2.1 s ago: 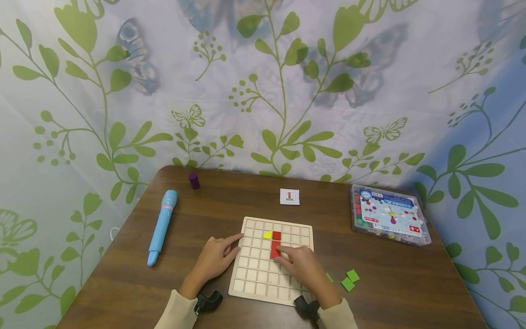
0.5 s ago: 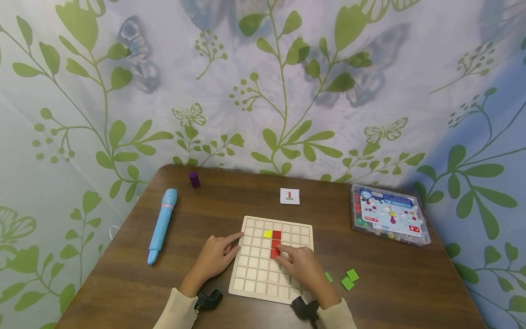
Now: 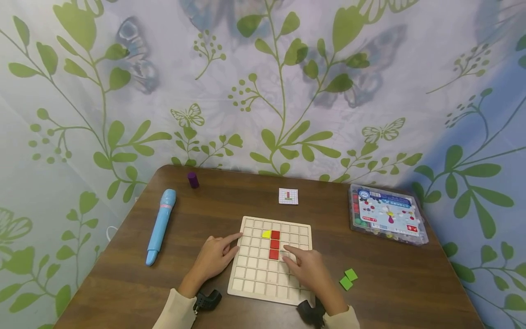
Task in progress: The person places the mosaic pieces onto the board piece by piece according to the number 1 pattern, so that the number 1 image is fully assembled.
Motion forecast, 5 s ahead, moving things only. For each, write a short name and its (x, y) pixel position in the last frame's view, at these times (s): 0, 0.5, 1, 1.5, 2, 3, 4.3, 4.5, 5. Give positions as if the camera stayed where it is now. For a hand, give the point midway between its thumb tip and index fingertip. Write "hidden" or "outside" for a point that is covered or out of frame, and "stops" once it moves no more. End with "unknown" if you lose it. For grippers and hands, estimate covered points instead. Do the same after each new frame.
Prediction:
green square mosaic tile: (326, 277) (326, 277) (326, 277) (325, 278) (325, 277) (324, 271) (284, 254) (277, 256) (264, 263)
right hand: (287, 254) (314, 258) (334, 276) (331, 282) (329, 283) (330, 276) (290, 258) (282, 259) (268, 266)

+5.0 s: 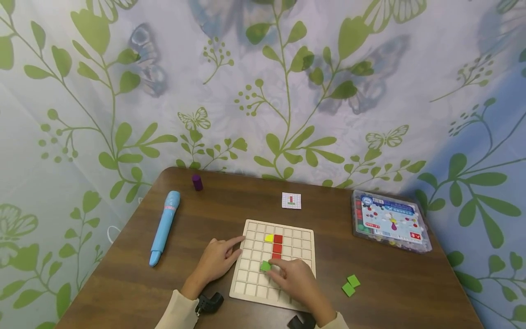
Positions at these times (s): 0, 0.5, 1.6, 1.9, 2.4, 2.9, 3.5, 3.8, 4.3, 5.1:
right hand: (270, 269) (268, 270) (270, 268) (270, 268) (274, 266) (313, 270) (350, 285) (359, 292) stops

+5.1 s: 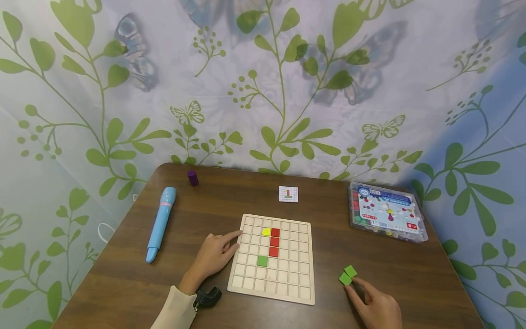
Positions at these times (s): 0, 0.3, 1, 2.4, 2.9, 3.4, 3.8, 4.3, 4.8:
green square mosaic tile: (345, 279) (345, 275) (336, 268) (281, 257) (275, 262) stops
right hand: (354, 286) (355, 284) (345, 275) (288, 261) (282, 265) (279, 265) (279, 265) (279, 266) (291, 262)

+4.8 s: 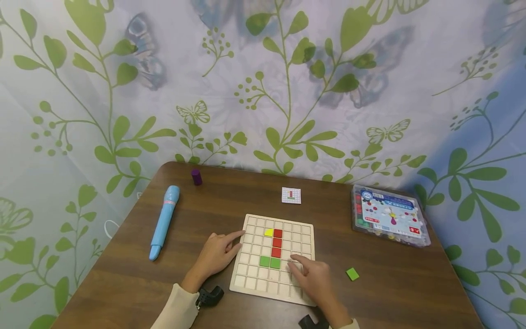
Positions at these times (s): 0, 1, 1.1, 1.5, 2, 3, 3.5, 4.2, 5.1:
green square mosaic tile: (353, 274) (351, 272) (351, 272) (352, 273) (352, 273) (347, 274) (332, 269) (297, 258) (286, 265)
right hand: (294, 263) (357, 276) (360, 278) (358, 277) (359, 277) (352, 278) (336, 273) (301, 262) (290, 267)

